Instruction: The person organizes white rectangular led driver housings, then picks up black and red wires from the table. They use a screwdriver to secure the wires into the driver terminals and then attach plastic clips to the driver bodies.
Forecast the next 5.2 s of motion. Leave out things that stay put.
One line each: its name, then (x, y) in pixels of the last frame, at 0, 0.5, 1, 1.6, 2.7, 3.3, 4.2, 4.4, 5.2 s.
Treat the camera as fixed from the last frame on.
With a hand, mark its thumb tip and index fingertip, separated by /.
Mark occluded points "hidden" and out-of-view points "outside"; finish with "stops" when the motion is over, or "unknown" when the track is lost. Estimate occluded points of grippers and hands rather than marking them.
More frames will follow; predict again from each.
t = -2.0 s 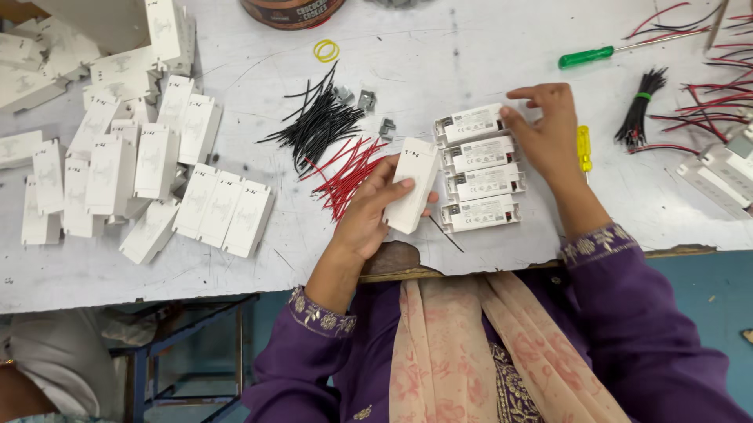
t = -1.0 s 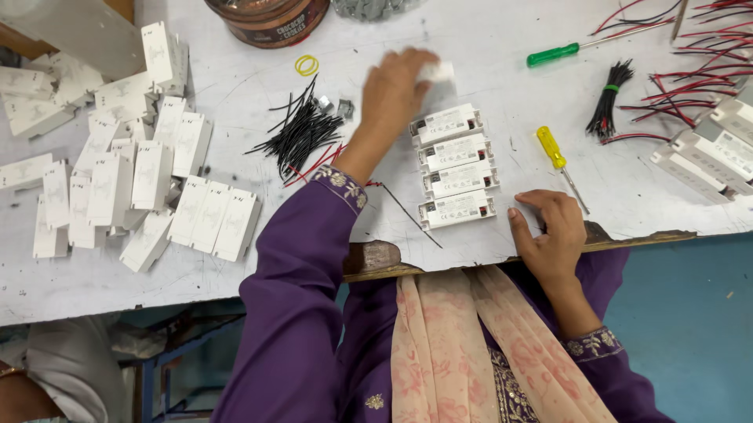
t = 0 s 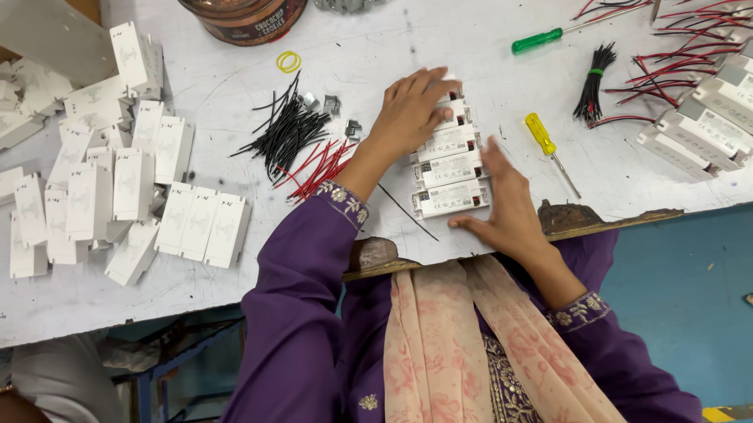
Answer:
white LED driver: (438, 89) (426, 94) (443, 92) (431, 104) stops
left hand: (453, 113)/(459, 83) (404, 172)/(394, 138) (408, 89)/(396, 69) (352, 160)/(358, 144) (295, 177)/(276, 189) (296, 189)/(290, 191) (306, 152)/(275, 130) (311, 141)/(284, 112) (283, 136)/(266, 122)
right hand: (450, 223)/(484, 148) (508, 160)/(487, 122) (509, 83)/(484, 61) (537, 171)/(525, 147) (505, 179)/(506, 176) (503, 183)/(506, 181) (501, 181)/(503, 180) (502, 179)/(503, 178) (503, 173)/(504, 171)

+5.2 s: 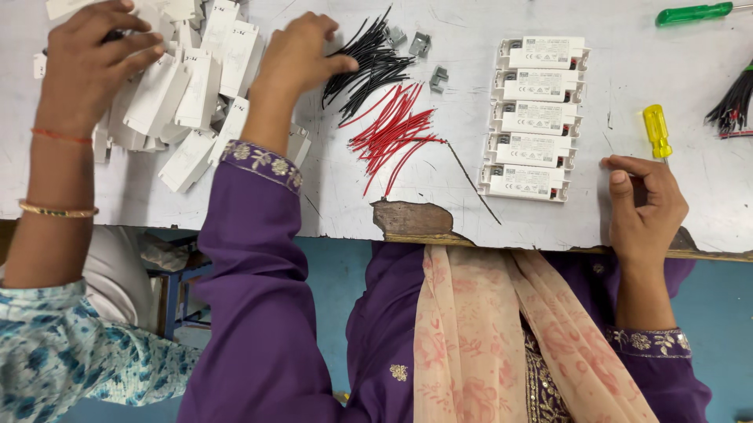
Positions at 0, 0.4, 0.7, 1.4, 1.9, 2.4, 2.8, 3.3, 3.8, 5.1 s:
yellow-handled screwdriver: (658, 134) (658, 134) (658, 134) (658, 134) (658, 134) (658, 134) (658, 134) (658, 134) (676, 154) (619, 186)
bunch of black wires: (359, 53) (355, 48) (333, 15) (425, 65) (526, 121) (552, 143) (557, 131) (522, 85) (523, 140) (498, 170)
left hand: (347, 61)/(329, 38) (352, 62)/(340, 46) (338, 27)/(331, 26) outside (558, 122)/(541, 140) (554, 156)/(546, 153) (560, 147)/(563, 137) (524, 105)/(522, 104) (508, 164)/(509, 158) (496, 193)/(488, 183)
right hand: (615, 169)/(613, 165) (612, 170)/(612, 169) (611, 170)/(611, 169) (650, 175)/(623, 165) (579, 125)/(514, 99) (571, 135)/(516, 113) (582, 134)/(521, 118) (616, 211)/(612, 182) (661, 176)/(696, 151) (671, 184)/(596, 213)

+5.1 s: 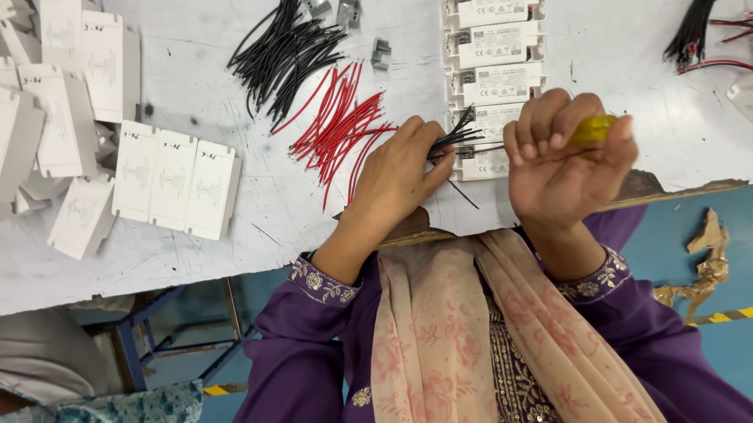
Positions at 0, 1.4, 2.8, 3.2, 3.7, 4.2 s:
yellow-handled screwdriver: (586, 132) (555, 158) (642, 95) (622, 91) (587, 85) (560, 98)
bunch of black wires: (452, 136) (449, 144) (436, 88) (441, 101) (443, 103) (446, 106)
left hand: (452, 155)/(440, 144) (451, 158)/(438, 144) (444, 110)/(434, 106) (444, 118)/(430, 103) (446, 121)/(433, 100) (447, 123)/(436, 104)
right hand: (639, 118)/(561, 160) (604, 133)/(538, 180) (709, 58)/(608, 123) (684, 53)/(592, 116) (635, 48)/(562, 112) (603, 65)/(540, 120)

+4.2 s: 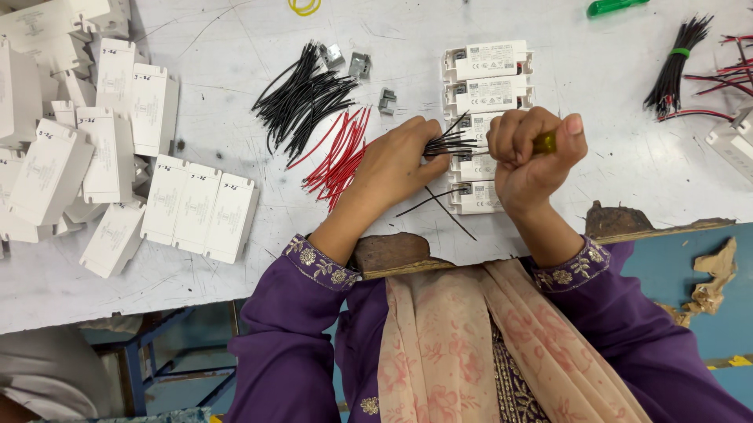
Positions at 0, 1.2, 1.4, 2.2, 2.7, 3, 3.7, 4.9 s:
yellow-handled screwdriver: (545, 143) (593, 82) (584, 78) (552, 81) (534, 87) (529, 87) (587, 32) (521, 64)
bunch of black wires: (445, 145) (437, 97) (435, 101) (440, 104) (444, 103) (447, 99) (427, 54) (425, 90)
left hand: (446, 160)/(436, 143) (440, 112)/(426, 105) (437, 113)/(422, 108) (446, 118)/(429, 108) (449, 114)/(433, 106) (452, 110)/(438, 100) (437, 73)/(423, 67) (425, 101)/(412, 101)
right hand: (580, 118)/(528, 161) (641, 50)/(571, 107) (632, 47)/(563, 105) (591, 47)/(534, 104) (567, 56)/(520, 107) (564, 56)/(516, 106) (638, 2)/(567, 65) (552, 26)/(510, 88)

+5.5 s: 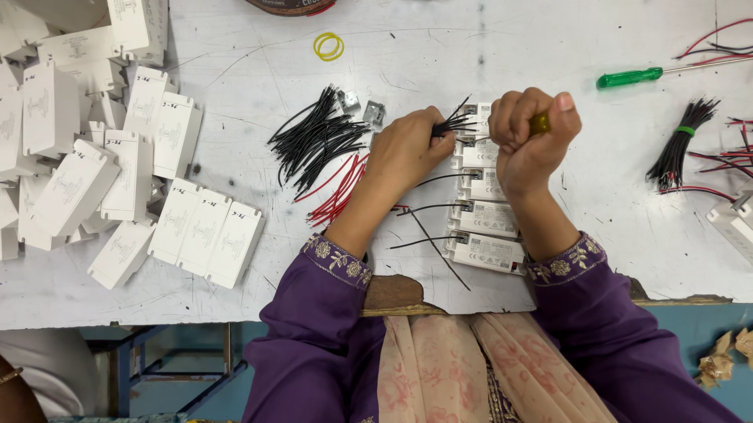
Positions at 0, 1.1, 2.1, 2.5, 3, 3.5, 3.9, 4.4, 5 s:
yellow-handled screwdriver: (539, 123) (533, 125) (575, 51) (570, 54) (552, 64) (550, 60) (570, 58) (659, 96) (637, 280)
bunch of black wires: (452, 123) (454, 128) (447, 84) (445, 88) (452, 87) (451, 84) (343, 80) (309, 161) (309, 161)
bunch of red wires: (337, 195) (337, 195) (337, 195) (337, 195) (337, 195) (337, 195) (337, 195) (363, 200) (384, 211)
left hand: (452, 136)/(438, 137) (455, 140)/(440, 139) (457, 87)/(449, 81) (451, 98)/(441, 92) (456, 98)/(444, 95) (460, 85)/(445, 87) (344, 82)/(330, 80) (372, 215)/(346, 183) (380, 216)/(368, 197)
right hand: (570, 93)/(527, 141) (563, 98)/(522, 143) (623, 18)/(560, 73) (615, 20)/(555, 76) (596, 30)/(541, 83) (592, 29)/(536, 82) (622, 28)/(556, 78) (734, 88)/(624, 131) (695, 276)/(609, 296)

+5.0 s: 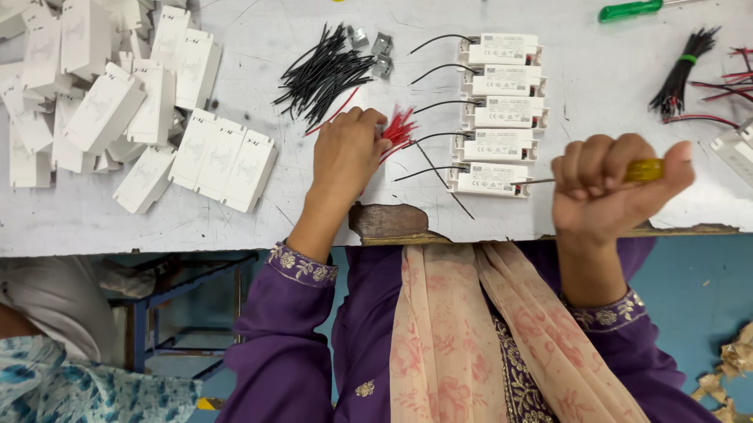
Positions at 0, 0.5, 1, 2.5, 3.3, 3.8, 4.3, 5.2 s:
yellow-handled screwdriver: (638, 172) (611, 184) (601, 172) (545, 172) (533, 186) (564, 167) (601, 143) (558, 124)
bunch of red wires: (395, 129) (395, 140) (422, 123) (450, 170) (459, 174) (447, 161) (448, 133) (444, 135)
left hand: (391, 144)/(381, 126) (388, 132)/(378, 128) (422, 126)/(420, 128) (451, 179)/(442, 163) (457, 188)/(445, 170) (446, 168)/(438, 161) (431, 142)/(445, 127) (450, 143)/(442, 139)
right hand: (692, 153)/(613, 195) (662, 159)/(591, 207) (644, 147)/(579, 196) (579, 151)/(530, 191) (565, 168)/(520, 198) (604, 148)/(548, 183) (648, 121)/(582, 162) (594, 101)/(541, 145)

